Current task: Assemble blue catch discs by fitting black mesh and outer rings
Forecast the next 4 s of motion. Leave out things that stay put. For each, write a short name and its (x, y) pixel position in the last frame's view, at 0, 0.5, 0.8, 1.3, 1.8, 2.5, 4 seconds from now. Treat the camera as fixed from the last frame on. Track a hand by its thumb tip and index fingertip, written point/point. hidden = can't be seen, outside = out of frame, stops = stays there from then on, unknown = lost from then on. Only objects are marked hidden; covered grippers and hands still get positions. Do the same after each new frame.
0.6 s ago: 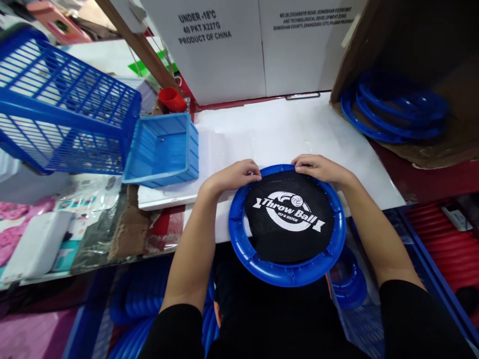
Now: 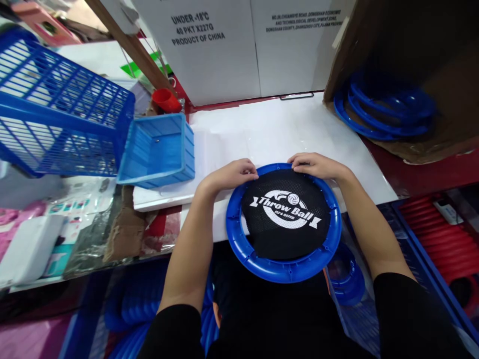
left hand: (257, 176)/(256, 180) (258, 176)/(256, 179) (258, 176)/(257, 180) (271, 176)/(269, 175) (276, 190)/(273, 183) (275, 183)/(270, 183) (274, 175)/(276, 179)
right hand: (292, 170)/(295, 174) (291, 169)/(293, 173) (290, 169)/(292, 173) (288, 171)/(284, 169) (284, 185)/(276, 181) (286, 178)/(286, 177) (281, 176)/(278, 175)

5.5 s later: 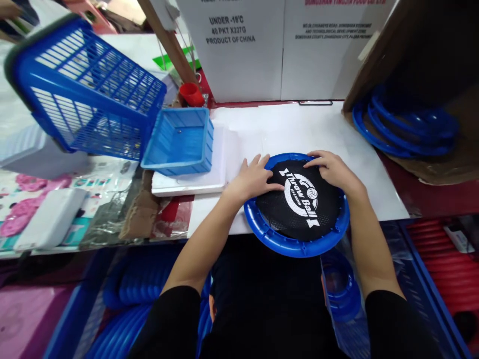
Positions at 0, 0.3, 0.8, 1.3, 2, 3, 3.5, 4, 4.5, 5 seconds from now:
blue catch disc with black Throw Ball mesh: (296, 203) (291, 199) (292, 204) (293, 210) (289, 209) (277, 216) (279, 217) stops
left hand: (282, 189)/(268, 184) (274, 175)/(269, 171) (287, 196)/(282, 167) (278, 184)/(270, 174) (266, 172)/(266, 176) (265, 166)/(263, 171) (272, 189)/(268, 180) (272, 181)/(263, 181) (266, 167)/(265, 171) (265, 170)/(264, 172)
right hand: (318, 167)/(302, 168) (321, 168)/(308, 172) (294, 178)/(287, 172) (286, 180)/(280, 172) (288, 166)/(287, 169) (287, 169)/(286, 172) (283, 181)/(280, 179) (286, 177)/(288, 177) (287, 168)/(290, 172) (287, 168)/(289, 168)

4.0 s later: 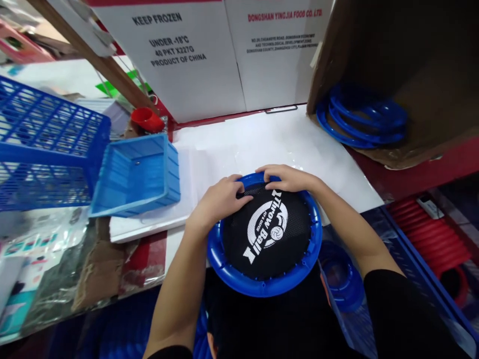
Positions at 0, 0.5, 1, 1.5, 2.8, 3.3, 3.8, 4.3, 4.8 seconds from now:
blue catch disc with black Throw Ball mesh: (265, 233) (267, 233) (269, 232) (271, 233) (275, 235) (273, 232) (272, 230) stops
left hand: (252, 196)/(243, 197) (243, 183)/(243, 186) (243, 186)/(243, 188) (249, 185)/(249, 187) (262, 201)/(256, 198) (256, 184)/(256, 185) (254, 178)/(255, 183) stops
right hand: (265, 189)/(268, 188) (265, 180)/(269, 183) (264, 180)/(267, 179) (264, 181)/(267, 180) (269, 203)/(261, 197) (263, 180)/(265, 183) (261, 178)/(264, 179) stops

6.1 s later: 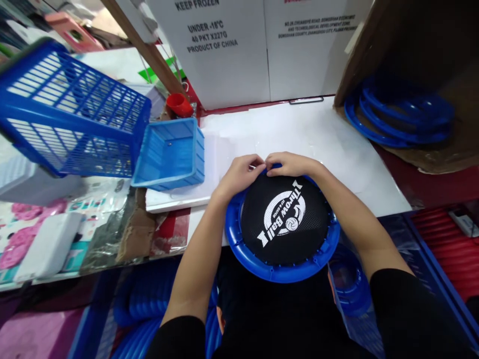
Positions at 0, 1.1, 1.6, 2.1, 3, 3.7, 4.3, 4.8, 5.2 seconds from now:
blue catch disc with black Throw Ball mesh: (282, 221) (283, 219) (282, 220) (281, 223) (275, 210) (281, 221) stops
left hand: (265, 164)/(266, 167) (267, 165)/(267, 169) (264, 174)/(263, 175) (270, 186)/(275, 171) (260, 183)/(260, 181) (245, 185)/(250, 187) (244, 191)/(251, 190) (240, 191)/(246, 193) (237, 192)/(244, 191)
right hand: (269, 173)/(270, 173) (281, 169)/(284, 169) (277, 168)/(279, 169) (279, 169)/(280, 169) (278, 167)/(277, 168) (279, 181)/(279, 180) (263, 179)/(265, 182) (262, 177)/(262, 180) (262, 173)/(264, 177)

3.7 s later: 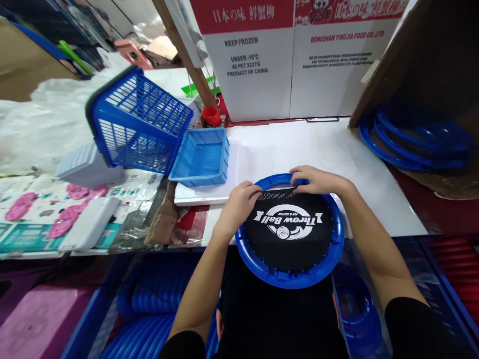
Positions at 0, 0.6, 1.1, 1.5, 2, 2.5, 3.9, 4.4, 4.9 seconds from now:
left hand: (259, 191)/(264, 194) (258, 197)/(265, 197) (255, 196)/(260, 199) (252, 197)/(258, 197) (253, 196)/(260, 189) (268, 188)/(273, 185) (256, 186)/(268, 182) (251, 186)/(262, 184) (252, 194)/(263, 186)
right hand: (291, 191)/(291, 190) (277, 187)/(278, 191) (276, 186)/(276, 189) (277, 182)/(277, 186) (276, 182)/(277, 186) (276, 181)/(277, 187) (266, 185)/(267, 187) stops

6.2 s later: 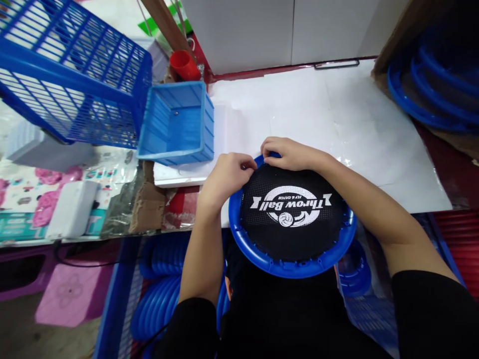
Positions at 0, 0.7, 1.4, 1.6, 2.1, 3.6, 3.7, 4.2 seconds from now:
left hand: (247, 171)/(259, 172) (260, 164)/(271, 165) (279, 170)/(280, 165) (280, 173)/(279, 167) (272, 170)/(272, 172) (275, 170)/(278, 168) (275, 168)/(276, 170) (268, 155)/(272, 160)
right hand: (266, 161)/(268, 162) (281, 145)/(285, 146) (299, 166)/(303, 168) (299, 164)/(302, 167) (296, 165)/(296, 166) (292, 170)/(294, 168) (292, 168)/(293, 166) (291, 159)/(288, 162)

